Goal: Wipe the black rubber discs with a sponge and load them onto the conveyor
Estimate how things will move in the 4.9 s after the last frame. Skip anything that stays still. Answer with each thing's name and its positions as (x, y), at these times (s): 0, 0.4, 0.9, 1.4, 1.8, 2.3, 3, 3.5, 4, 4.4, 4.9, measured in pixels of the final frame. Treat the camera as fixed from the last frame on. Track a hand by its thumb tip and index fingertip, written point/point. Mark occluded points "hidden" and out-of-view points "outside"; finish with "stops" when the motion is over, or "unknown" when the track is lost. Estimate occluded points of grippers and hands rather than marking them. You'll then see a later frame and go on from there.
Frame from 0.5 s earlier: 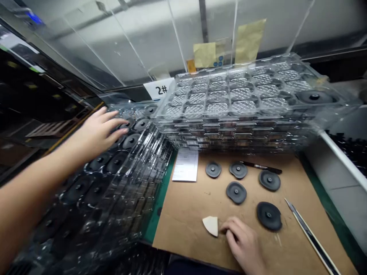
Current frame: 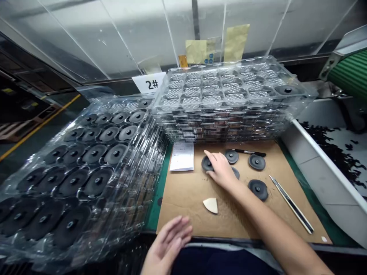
black rubber disc: (208, 163) (215, 229) (180, 221) (187, 219) (197, 227) (215, 232) (216, 224) (210, 212) (196, 207) (202, 208) (203, 212)
cream wedge-shaped sponge: (211, 205) (211, 205) (200, 215) (182, 232) (189, 206) (206, 213) (236, 183) (225, 196) (200, 221) (210, 220) (237, 220)
left hand: (181, 230)/(180, 212) (206, 240)/(209, 207) (163, 229)/(176, 206) (186, 232)/(187, 203) (197, 238)/(201, 202) (209, 230)/(215, 206) (207, 220)/(220, 201) (197, 211)/(206, 193) (203, 221)/(193, 193) (200, 222)/(194, 191) (189, 217)/(201, 194)
right hand: (207, 174)/(203, 154) (214, 255)/(214, 205) (206, 218)/(201, 213) (184, 235)/(171, 231) (201, 229)/(189, 217) (222, 214)/(207, 215) (235, 185)/(227, 180) (224, 202)/(217, 189) (205, 212)/(194, 205) (216, 224)/(207, 218) (237, 213)/(231, 207)

